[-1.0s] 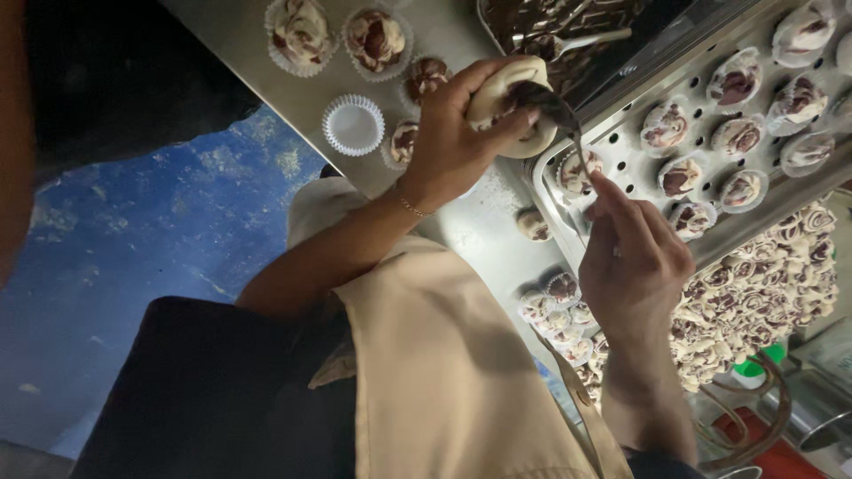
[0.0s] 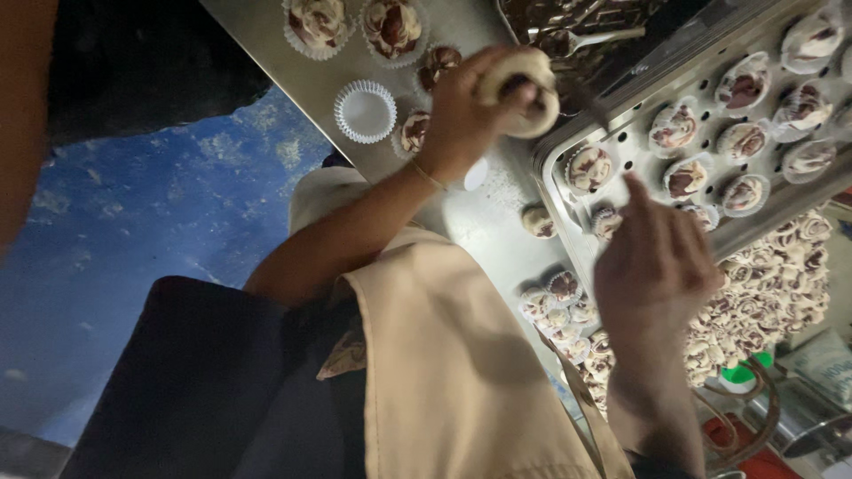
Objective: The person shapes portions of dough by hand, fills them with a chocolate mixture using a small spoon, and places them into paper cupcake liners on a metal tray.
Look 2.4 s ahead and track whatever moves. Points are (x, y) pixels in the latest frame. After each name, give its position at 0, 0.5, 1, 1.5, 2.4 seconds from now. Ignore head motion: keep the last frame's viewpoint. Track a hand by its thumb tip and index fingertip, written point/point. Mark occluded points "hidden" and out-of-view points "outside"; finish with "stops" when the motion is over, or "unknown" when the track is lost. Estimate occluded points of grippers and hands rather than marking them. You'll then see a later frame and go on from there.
chocolate-filled dough portion: (522, 92) (465, 85) (472, 78) (476, 67) (476, 70)
small metal spoon: (600, 118) (612, 103) (602, 63) (582, 55) (575, 70)
left hand: (530, 98)/(529, 54) (443, 73)/(461, 53) (438, 48)/(465, 48) (424, 40)/(461, 30) (426, 44)/(466, 34)
right hand: (628, 195)/(621, 177) (634, 140)/(619, 130) (633, 97)/(617, 84) (620, 89)/(601, 78) (611, 87)/(593, 84)

